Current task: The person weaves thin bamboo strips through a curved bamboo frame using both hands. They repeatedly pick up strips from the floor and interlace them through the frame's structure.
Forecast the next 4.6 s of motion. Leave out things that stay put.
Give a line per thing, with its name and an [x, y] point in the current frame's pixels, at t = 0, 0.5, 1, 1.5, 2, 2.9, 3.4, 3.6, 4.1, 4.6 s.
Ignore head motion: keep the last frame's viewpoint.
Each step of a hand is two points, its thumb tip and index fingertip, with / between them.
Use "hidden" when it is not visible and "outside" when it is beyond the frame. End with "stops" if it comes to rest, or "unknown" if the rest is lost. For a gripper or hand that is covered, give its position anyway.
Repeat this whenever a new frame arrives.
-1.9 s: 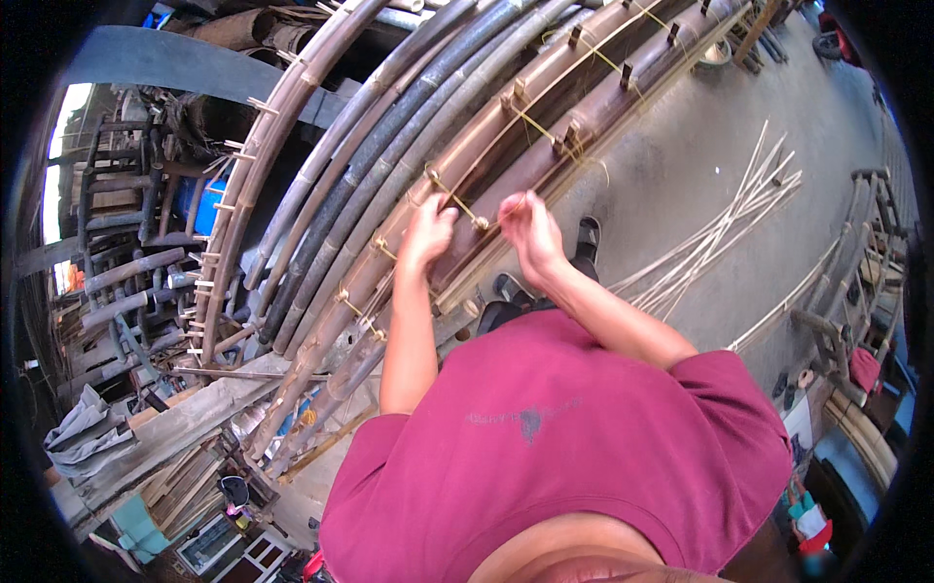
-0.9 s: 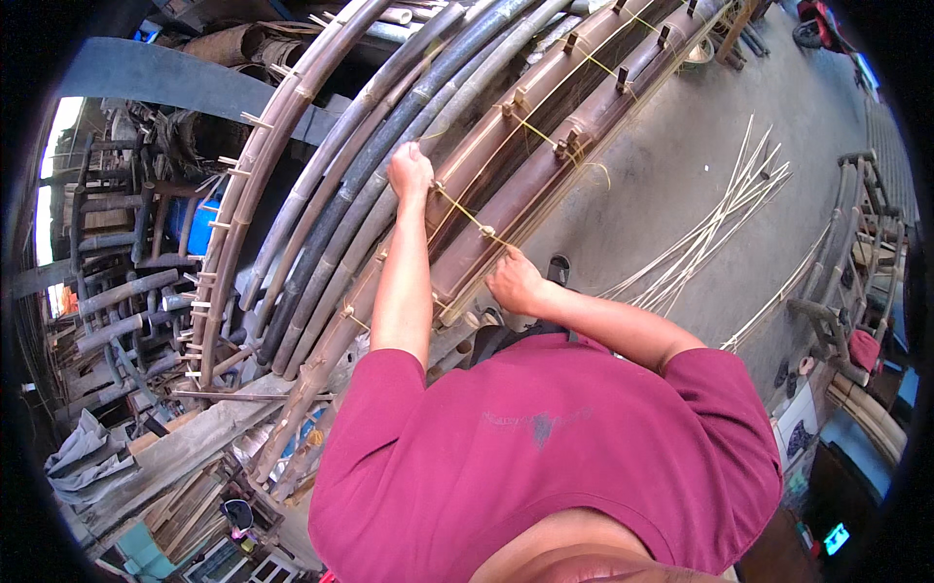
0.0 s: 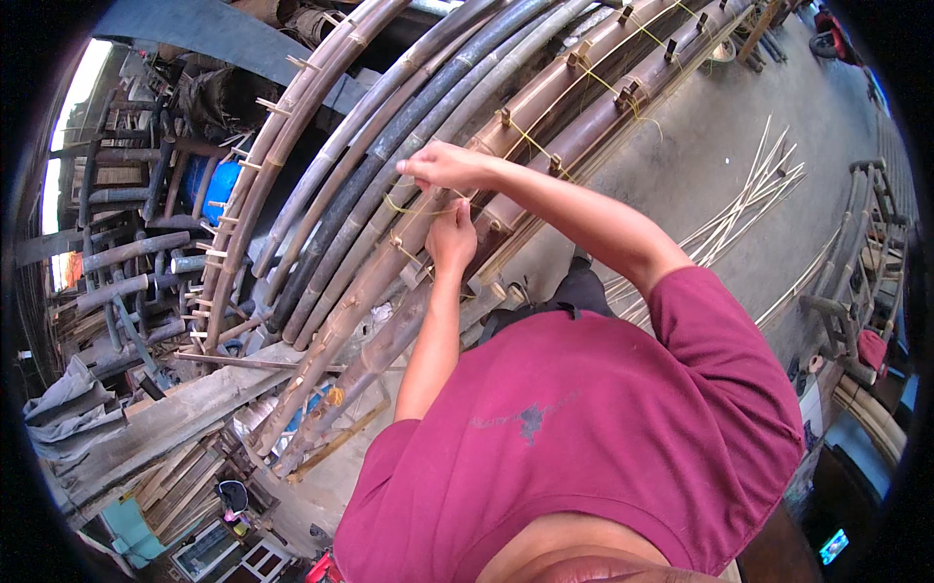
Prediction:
long dark bamboo strip: hidden hidden hidden hidden hidden hidden [723, 242] [734, 247] [801, 282] [846, 201]
left hand: [465, 204]/[464, 202] [402, 135]/[405, 132] [404, 253]/[402, 249] [421, 262]/[422, 253] [353, 199]/[361, 197] [691, 272]/[692, 262] [697, 267]/[696, 264] [687, 265]/[683, 260] [680, 194]/[671, 199] [725, 179]/[718, 179]
right hand: [405, 177]/[420, 188] [499, 283]/[520, 276] [458, 316]/[454, 322] [358, 243]/[379, 235] [427, 337]/[441, 331] [690, 261]/[687, 262] [691, 285]/[689, 287] [712, 293]/[710, 294] [774, 321]/[771, 327] [824, 225]/[815, 226]

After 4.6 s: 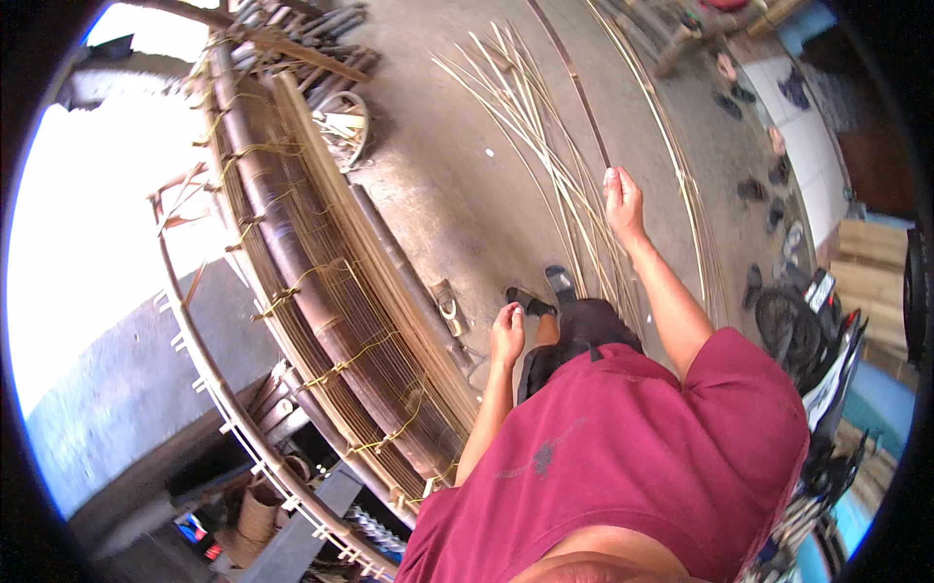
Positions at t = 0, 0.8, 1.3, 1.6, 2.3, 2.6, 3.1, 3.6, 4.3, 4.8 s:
long dark bamboo strip: [576, 85] [296, 395] [337, 350] [262, 273] [220, 165] [214, 111] [220, 112] [219, 137] [400, 155] [449, 156]
left hand: [518, 310]/[516, 305] [394, 504]/[403, 497] [436, 532]/[445, 535] [301, 382]/[298, 392] [210, 119]/[212, 124] [211, 111]/[214, 117] [215, 114]/[221, 119] [212, 85]/[203, 93] [454, 55]/[459, 57] [473, 89]/[473, 87]
right hand: [610, 173]/[606, 183] [284, 397]/[296, 400] [365, 374]/[373, 377] [355, 195]/[362, 202] [302, 68]/[305, 74] [277, 54]/[280, 59] [230, 66]/[236, 69] [193, 83]/[195, 84] [378, 84]/[380, 83] [407, 92]/[408, 93]

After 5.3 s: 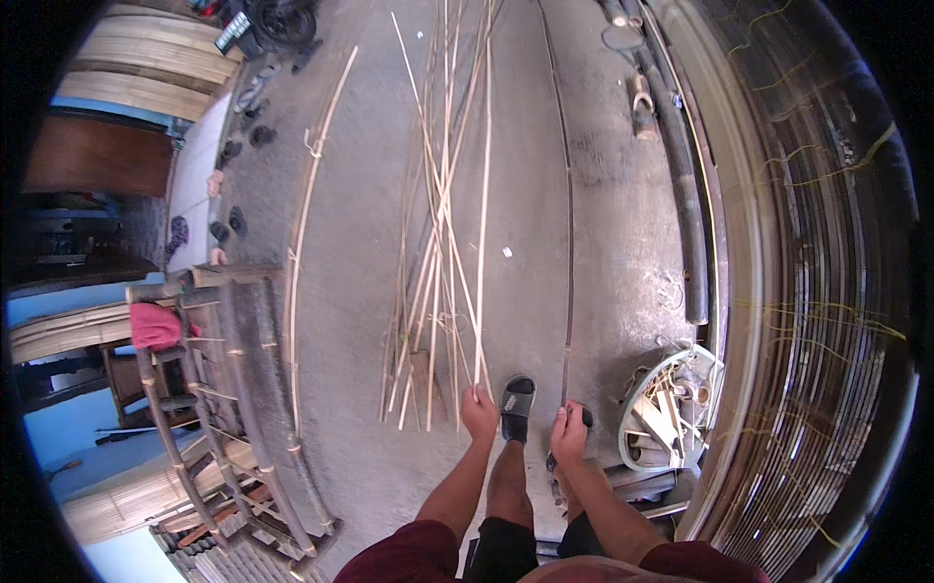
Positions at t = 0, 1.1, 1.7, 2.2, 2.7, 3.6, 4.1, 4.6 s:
right hand: [563, 410]/[567, 404] outside/[814, 550] unknown

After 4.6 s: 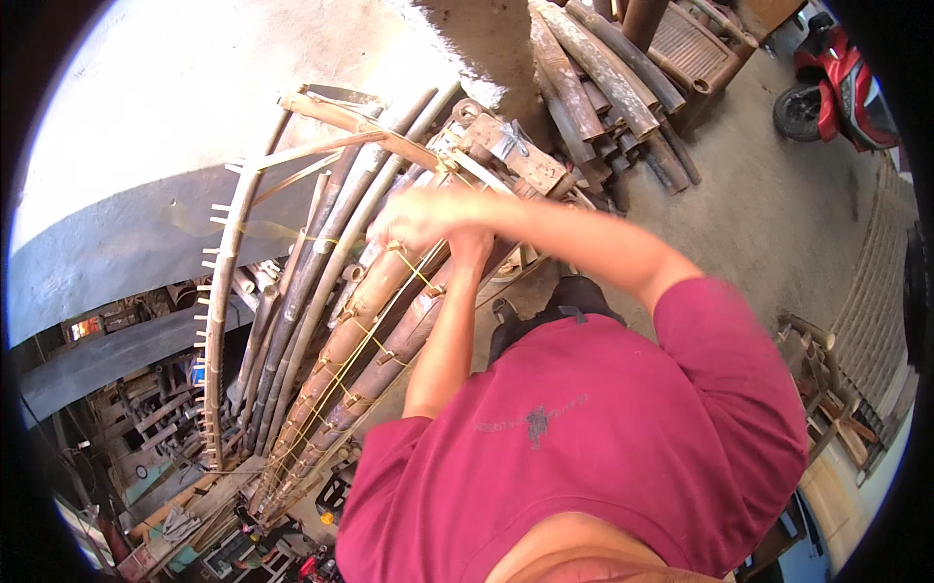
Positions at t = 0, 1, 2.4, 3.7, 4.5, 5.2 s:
long pale bamboo strip: hidden hidden hidden [310, 419] [322, 402] [291, 435]
yellow string: [445, 182] [489, 180] [489, 180] hidden hidden hidden
yellow string: [416, 270] [416, 270] [365, 347] hidden hidden hidden
left hand: [479, 201]/[472, 198] [365, 212]/[353, 201] [315, 270]/[322, 265] [328, 354]/[337, 352] [304, 339]/[298, 328] [274, 453]/[280, 452]
right hand: [382, 238]/[373, 248] [431, 391]/[434, 394] [410, 392]/[426, 388] [373, 417]/[388, 414] [386, 415]/[396, 411] [330, 382]/[329, 370]

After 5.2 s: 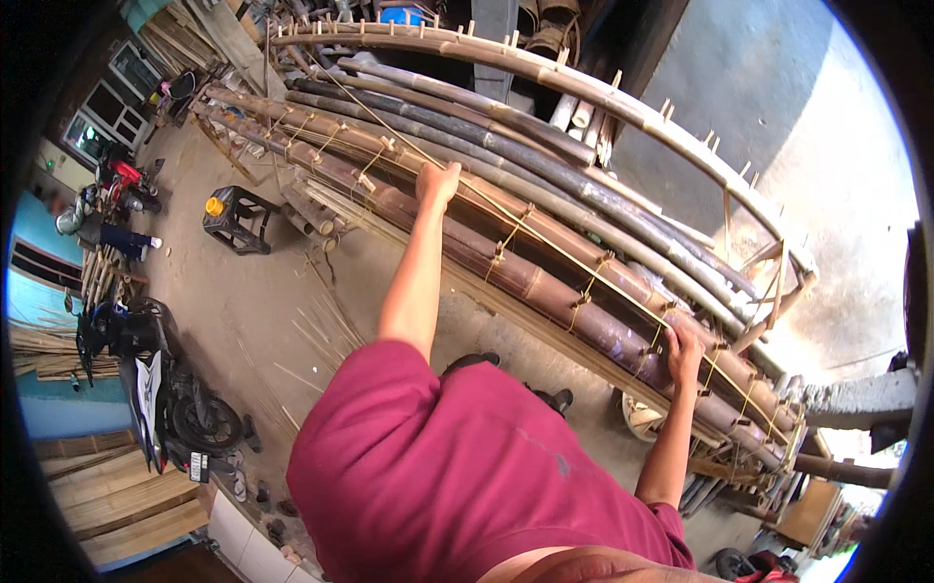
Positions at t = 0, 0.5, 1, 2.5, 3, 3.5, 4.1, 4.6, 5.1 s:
long pale bamboo strip: [489, 201] [411, 182] [438, 231] [529, 250] stops
yellow string: hidden hidden hidden [589, 297] [659, 320] [660, 338] [590, 282] [661, 335] [661, 335]
left hand: [458, 166]/[449, 173] [99, 95]/[111, 88] outside [615, 251]/[619, 241] [645, 324]/[648, 319] [661, 313]/[656, 313] [613, 242]/[611, 237] [596, 276]/[596, 273] [636, 231]/[635, 238]
right hand: [670, 332]/[674, 326] [669, 332]/[672, 330] [663, 331]/[668, 328] [644, 363]/[638, 358] [654, 279]/[640, 278] [611, 362]/[606, 375] [556, 330]/[548, 323] [612, 229]/[611, 246] [526, 315]/[525, 328]

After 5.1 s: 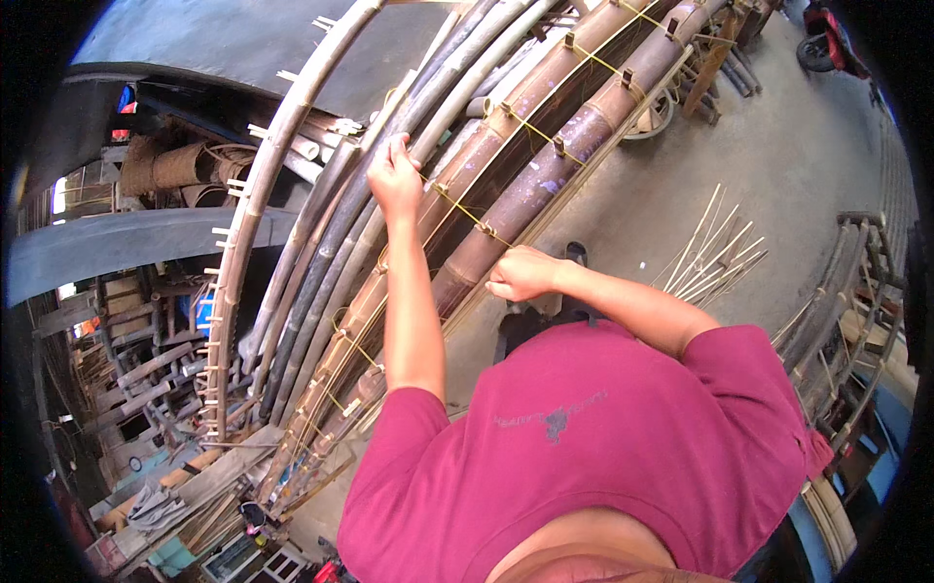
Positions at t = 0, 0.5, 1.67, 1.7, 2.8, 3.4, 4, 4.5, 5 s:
left hand: [404, 147]/[414, 145] [394, 273]/[391, 267] [350, 240]/[349, 233] [343, 251]/[340, 243] [314, 296]/[322, 289] [345, 379]/[340, 372] [325, 384]/[333, 379] [292, 366]/[292, 356] [322, 409]/[320, 400]
right hand: [493, 288]/[509, 286] [452, 296]/[446, 301] [408, 400]/[416, 403] [405, 400]/[409, 406] [395, 402]/[409, 396] [314, 429]/[320, 431] [363, 438]/[379, 434] [355, 465]/[358, 460] [277, 420]/[294, 408]

